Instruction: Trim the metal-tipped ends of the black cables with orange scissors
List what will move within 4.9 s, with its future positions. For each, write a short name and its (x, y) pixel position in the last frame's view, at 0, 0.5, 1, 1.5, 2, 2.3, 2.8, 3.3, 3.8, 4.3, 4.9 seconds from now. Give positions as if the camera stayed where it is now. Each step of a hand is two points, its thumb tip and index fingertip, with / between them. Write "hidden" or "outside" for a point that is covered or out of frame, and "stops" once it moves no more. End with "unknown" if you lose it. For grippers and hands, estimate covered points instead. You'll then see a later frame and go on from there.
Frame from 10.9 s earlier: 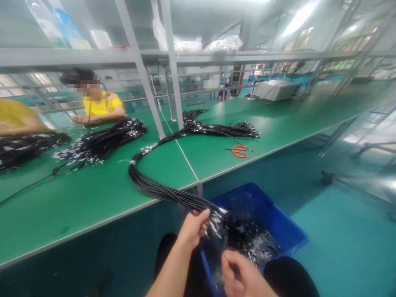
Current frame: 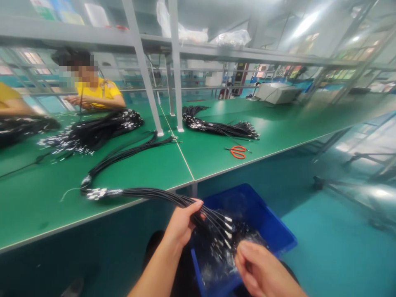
bundle of black metal-tipped cables: (114, 193) (115, 200) (117, 198) (119, 198) (116, 198) (112, 199) (112, 198) (111, 198) (112, 198) (105, 200) (103, 200)
left hand: (203, 201)/(200, 202) (210, 225)/(207, 226) (211, 229)/(206, 230) (211, 228)/(206, 233) (211, 229)/(205, 229) (206, 224)/(202, 224) (203, 224)/(200, 222) (203, 222)/(199, 220) (201, 215)/(200, 222) (193, 208)/(195, 211) (191, 205)/(194, 208)
right hand: (234, 244)/(238, 263) (210, 245)/(220, 255) (229, 237)/(227, 244) (227, 247)/(233, 261) (217, 246)/(225, 261) (233, 259)/(244, 278) (206, 244)/(214, 257) (216, 248)/(219, 270) (210, 250)/(216, 270) (208, 242)/(211, 267) (211, 252)/(216, 274)

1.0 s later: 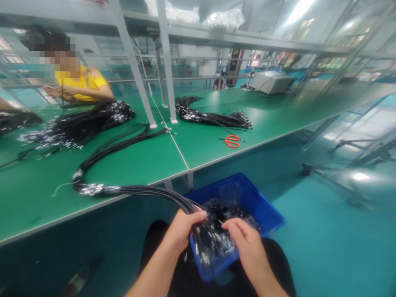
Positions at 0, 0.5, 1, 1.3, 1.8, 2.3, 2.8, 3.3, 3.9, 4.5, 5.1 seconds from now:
bundle of black metal-tipped cables: (111, 191) (114, 191) (111, 191) (106, 192) (106, 190) (106, 191) (107, 191) (100, 193) (97, 193) (104, 193) (107, 192)
left hand: (207, 214)/(202, 215) (207, 214)/(203, 219) (207, 215)/(201, 215) (202, 210)/(198, 210) (199, 210)/(196, 209) (199, 208)/(196, 207) (197, 203)/(196, 209) (190, 197)/(192, 200) (188, 195)/(190, 197) (193, 196)/(196, 196) (189, 188)/(190, 189)
right hand: (224, 220)/(222, 226) (222, 229)/(227, 241) (212, 228)/(220, 242) (227, 239)/(238, 254) (202, 228)/(210, 239) (212, 231)/(215, 250) (206, 233)/(212, 250) (205, 226)/(208, 248) (207, 235)/(212, 253) (203, 236)/(208, 258) (217, 223)/(218, 234)

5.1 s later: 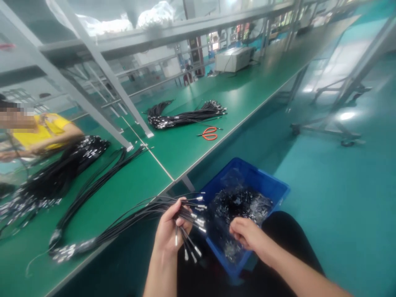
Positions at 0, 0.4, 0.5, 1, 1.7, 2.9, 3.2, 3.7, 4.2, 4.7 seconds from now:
bundle of black metal-tipped cables: (87, 246) (84, 247) (85, 246) (86, 246) (84, 258) (106, 234) (124, 227) stops
left hand: (182, 199)/(183, 200) (172, 207)/(172, 209) (175, 197)/(177, 200) (175, 188)/(181, 191) (147, 255)/(148, 227) (146, 205)/(147, 191) (171, 183)/(169, 182) (167, 177)/(166, 177) (169, 178)/(168, 179) (162, 176)/(159, 177)
right hand: (225, 219)/(228, 230) (227, 206)/(226, 210) (228, 206)/(227, 211) (228, 199)/(229, 195) unknown

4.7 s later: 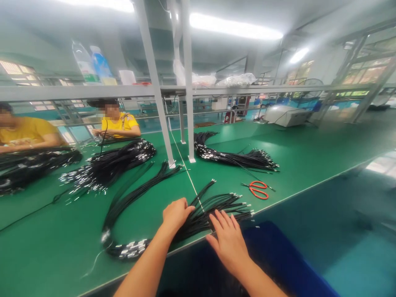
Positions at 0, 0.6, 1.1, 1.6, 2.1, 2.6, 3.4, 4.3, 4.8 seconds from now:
orange scissors: (257, 190) (257, 190) (257, 190) (257, 190) (257, 190) (257, 190) (256, 195) (276, 207) (300, 254)
single black metal-tipped cable: hidden hidden hidden hidden hidden hidden hidden (207, 222) (224, 242)
left hand: (191, 207)/(186, 206) (194, 211)/(192, 208) (163, 201)/(160, 200) (122, 215)/(120, 215) (209, 237)/(209, 216) (207, 235)/(205, 211) (210, 233)/(213, 235) (211, 219)/(216, 219) (268, 265)/(272, 267)
right hand: (208, 232)/(209, 214) (196, 226)/(200, 207) (204, 220)/(207, 203) (213, 222)/(218, 206) (211, 212)/(215, 198) (223, 206)/(225, 197) (254, 194)/(255, 191) (275, 196)/(270, 196) unknown

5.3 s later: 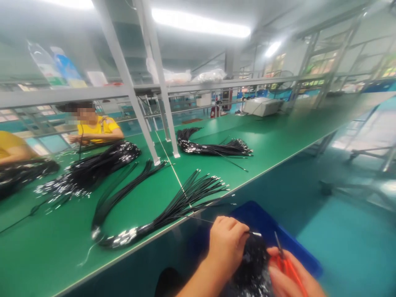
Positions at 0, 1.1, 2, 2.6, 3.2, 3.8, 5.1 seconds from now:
orange scissors: (287, 266) (261, 248) (252, 247) (253, 243) (251, 240) (252, 237) (254, 236)
single black metal-tipped cable: (203, 220) (190, 228) (189, 223) stops
left hand: (245, 230)/(251, 233) (233, 243)/(234, 253) (231, 231)/(229, 239) (231, 227)/(229, 227) (221, 225)/(228, 222) (229, 233)/(233, 240) (226, 232)/(225, 240)
right hand: (265, 261)/(269, 248) (241, 233)/(249, 225) (236, 234)/(239, 228) (238, 232)/(240, 226) (239, 229)/(241, 222) (237, 226)/(238, 219) (235, 217)/(242, 214)

